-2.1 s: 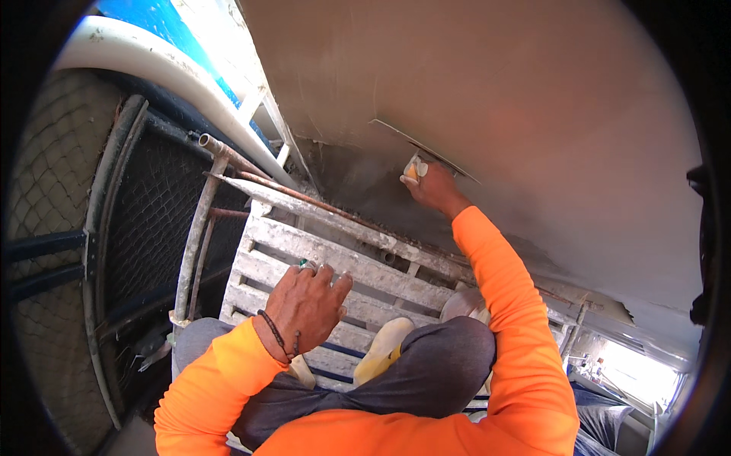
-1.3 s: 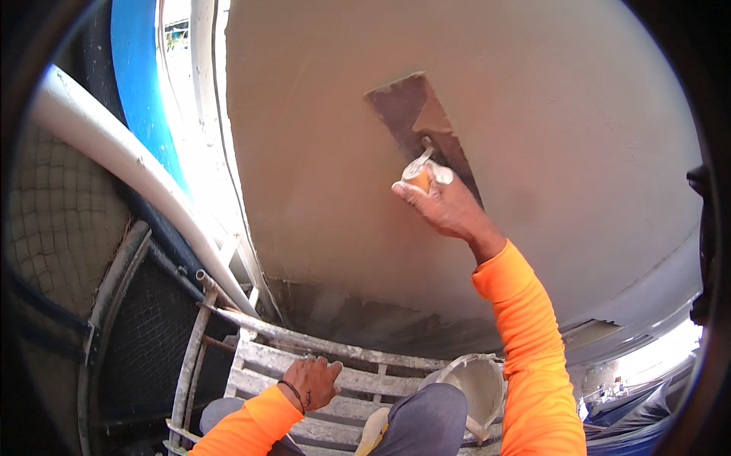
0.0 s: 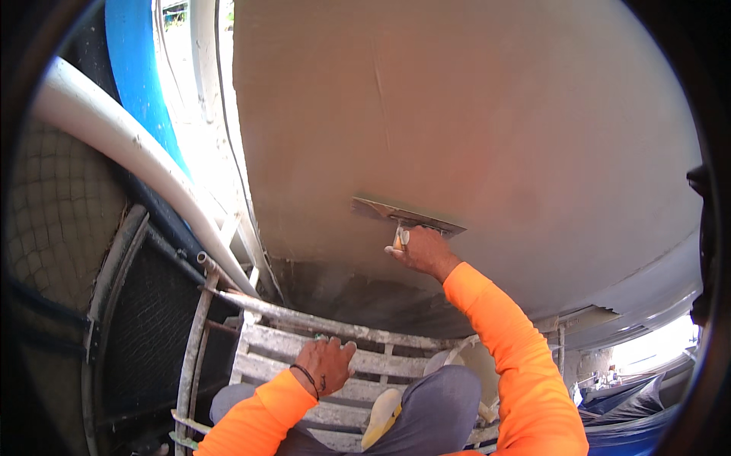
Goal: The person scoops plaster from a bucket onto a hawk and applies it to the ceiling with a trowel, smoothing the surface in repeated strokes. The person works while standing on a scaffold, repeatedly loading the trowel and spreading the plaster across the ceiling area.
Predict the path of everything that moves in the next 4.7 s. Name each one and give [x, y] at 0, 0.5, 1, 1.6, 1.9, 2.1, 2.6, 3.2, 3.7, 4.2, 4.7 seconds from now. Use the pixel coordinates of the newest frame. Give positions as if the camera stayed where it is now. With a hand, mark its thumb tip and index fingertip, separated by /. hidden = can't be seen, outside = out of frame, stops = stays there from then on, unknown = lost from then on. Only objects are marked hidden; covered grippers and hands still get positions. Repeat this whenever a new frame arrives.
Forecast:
rectangular steel finishing trowel with orange handle: [408, 219] [442, 53] outside hidden [451, 39] [430, 37] outside hidden hidden hidden hidden
left hand: [350, 371]/[346, 351] [353, 372]/[348, 352] [353, 379]/[354, 353] [358, 388]/[359, 363] [330, 341]/[328, 313] [126, 170]/[92, 165] unknown
right hand: [390, 250]/[407, 243] [405, 91]/[431, 108] outside unknown

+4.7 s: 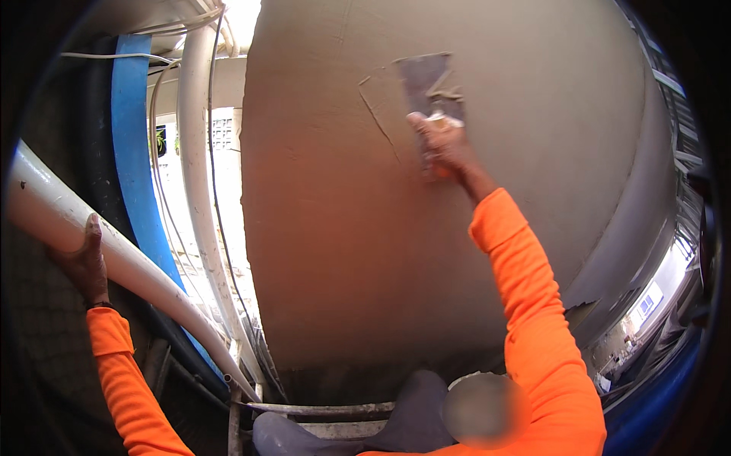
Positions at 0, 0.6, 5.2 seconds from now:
rectangular steel finishing trowel with orange handle: [434, 112] [451, 37] [506, 236]
left hand: [90, 216]/[62, 212] [90, 222]/[54, 225] unknown
right hand: [411, 117]/[428, 134] [452, 34]/[471, 39] [483, 269]/[483, 257]

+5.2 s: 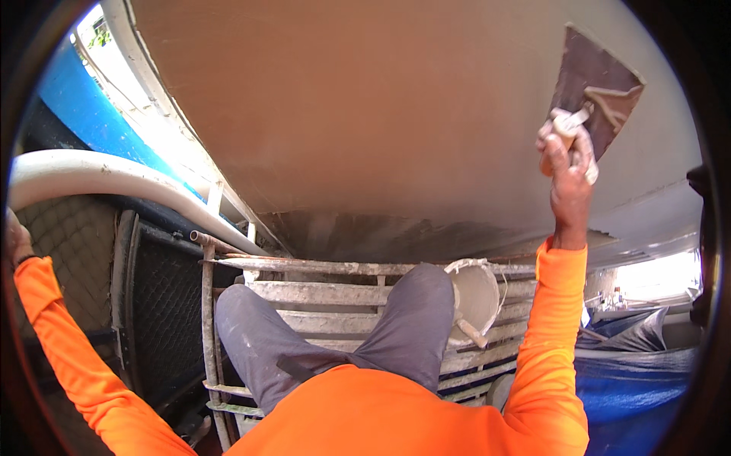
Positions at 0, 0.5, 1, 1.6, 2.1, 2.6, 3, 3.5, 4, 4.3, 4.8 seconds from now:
rectangular steel finishing trowel with orange handle: [588, 105] [374, 221] [326, 219] [329, 185] [445, 154] [402, 270] [403, 267] [398, 281] [441, 299] [454, 307] [453, 299]
small plaster-coated scooping trowel with wooden handle: [464, 325] [464, 325] [464, 325] [464, 325] [464, 325] [464, 325] [449, 293] [455, 316] [466, 332] [459, 320] [471, 330]
right hand: [540, 136]/[543, 118] [375, 242]/[373, 230] [325, 232]/[329, 224] [331, 212]/[335, 201] [433, 189]/[436, 175] [399, 300]/[400, 287] [439, 296]/[441, 291] [466, 327]/[471, 328] [480, 340]/[465, 346] [476, 331]/[462, 341] [468, 354]/[465, 350]

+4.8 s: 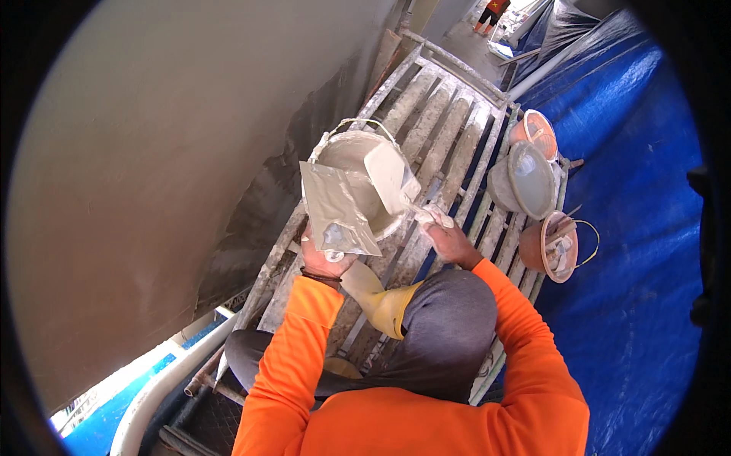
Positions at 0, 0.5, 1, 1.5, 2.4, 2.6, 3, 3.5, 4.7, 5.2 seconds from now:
rectangular steel finishing trowel with orange handle: [337, 210] [359, 220] [364, 228] [336, 207] [352, 218] [355, 223] [343, 219] [329, 234] [312, 239] [273, 255]
small plaster-coated scooping trowel with wooden handle: [402, 194] [377, 207] [380, 214] [399, 228] [408, 224] [374, 223] [414, 190] [382, 223] [399, 198] [346, 189]
left hand: [316, 218]/[338, 201] [340, 216]/[357, 206] [342, 219]/[365, 205] [317, 214]/[339, 195] [335, 216]/[349, 210] [340, 218]/[356, 213] [325, 198]/[327, 215] [327, 214]/[314, 228] [316, 250]/[299, 241] [285, 258]/[280, 257]
right hand: [422, 224]/[417, 219] [391, 238]/[392, 217] [398, 246]/[397, 223] [410, 256]/[413, 239] [405, 250]/[403, 228] [393, 248]/[389, 219] [419, 228]/[423, 217] [413, 241]/[409, 224] [398, 213]/[400, 192] [363, 204]/[365, 202]

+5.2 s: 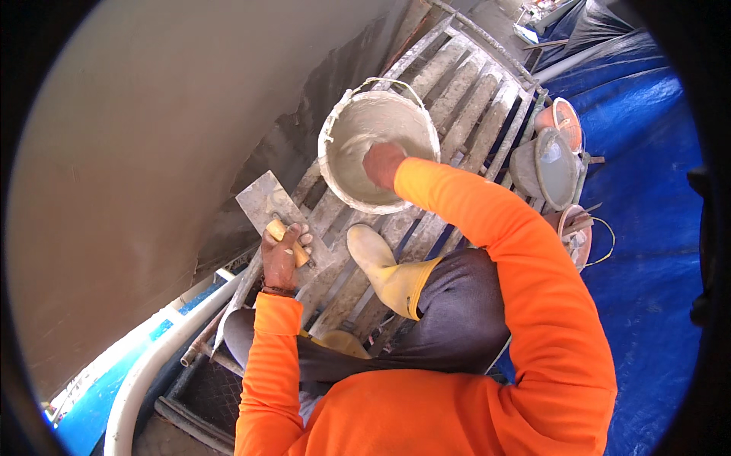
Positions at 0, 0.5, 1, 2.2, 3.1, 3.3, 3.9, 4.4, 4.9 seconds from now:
rectangular steel finishing trowel with orange handle: [281, 221] [283, 209] [288, 182] [336, 132] [432, 47] [449, 47] [466, 56] [432, 35] [353, 97]
small plaster-coated scooping trowel with wooden handle: [365, 154] [363, 152] [374, 143] [460, 179] [442, 117] [459, 115] [449, 134] [454, 106] [459, 93]
plaster-coated bucket with wire handle: [378, 150] [378, 150] [378, 150] [396, 162] [463, 88] [474, 88] [477, 91] [473, 81] [456, 79]
left hand: [294, 225]/[288, 223] [301, 215]/[290, 211] [304, 180]/[295, 178] [361, 154]/[340, 137] [447, 72]/[435, 60] [460, 72]/[452, 60] [474, 83]/[471, 71] [444, 59]/[440, 55] [361, 96]/[351, 96]
right hand: [382, 171]/[384, 169] [377, 175]/[378, 171] [397, 152]/[398, 151] [484, 220]/[487, 196] [458, 129]/[453, 117] [478, 122]/[474, 111] [459, 125]/[454, 123] [486, 120]/[487, 120] [495, 103]/[485, 108]

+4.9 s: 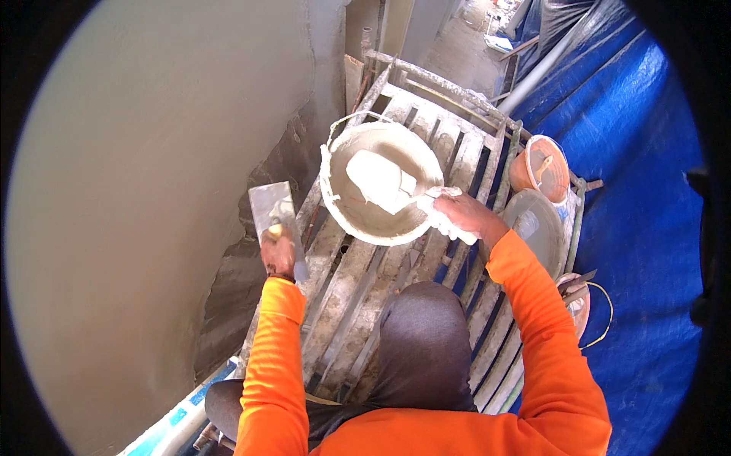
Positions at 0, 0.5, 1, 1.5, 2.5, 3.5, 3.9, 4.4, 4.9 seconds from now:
rectangular steel finishing trowel with orange handle: [278, 228] [321, 200] [340, 191] [348, 199] [225, 269] [232, 299] [219, 293] [176, 301] [81, 305]
small plaster-coated scooping trowel with wooden handle: [395, 188] [422, 172] [371, 228] [354, 243] hidden [381, 238] [381, 238] [381, 238] hidden
left hand: [285, 226]/[277, 225] [309, 194]/[326, 185] [329, 192]/[360, 170] [328, 196]/[364, 173] [222, 274]/[221, 250] [233, 302]/[235, 294] [222, 293]/[225, 296] [184, 295]/[189, 298] [97, 304]/[103, 303]
right hand: [433, 203]/[426, 207] [461, 196]/[452, 200] [419, 276]/[414, 239] [416, 277]/[409, 237] [284, 282]/[270, 257] [289, 297]/[280, 283] [283, 319]/[274, 297] [201, 299]/[182, 293] [113, 308]/[94, 307]

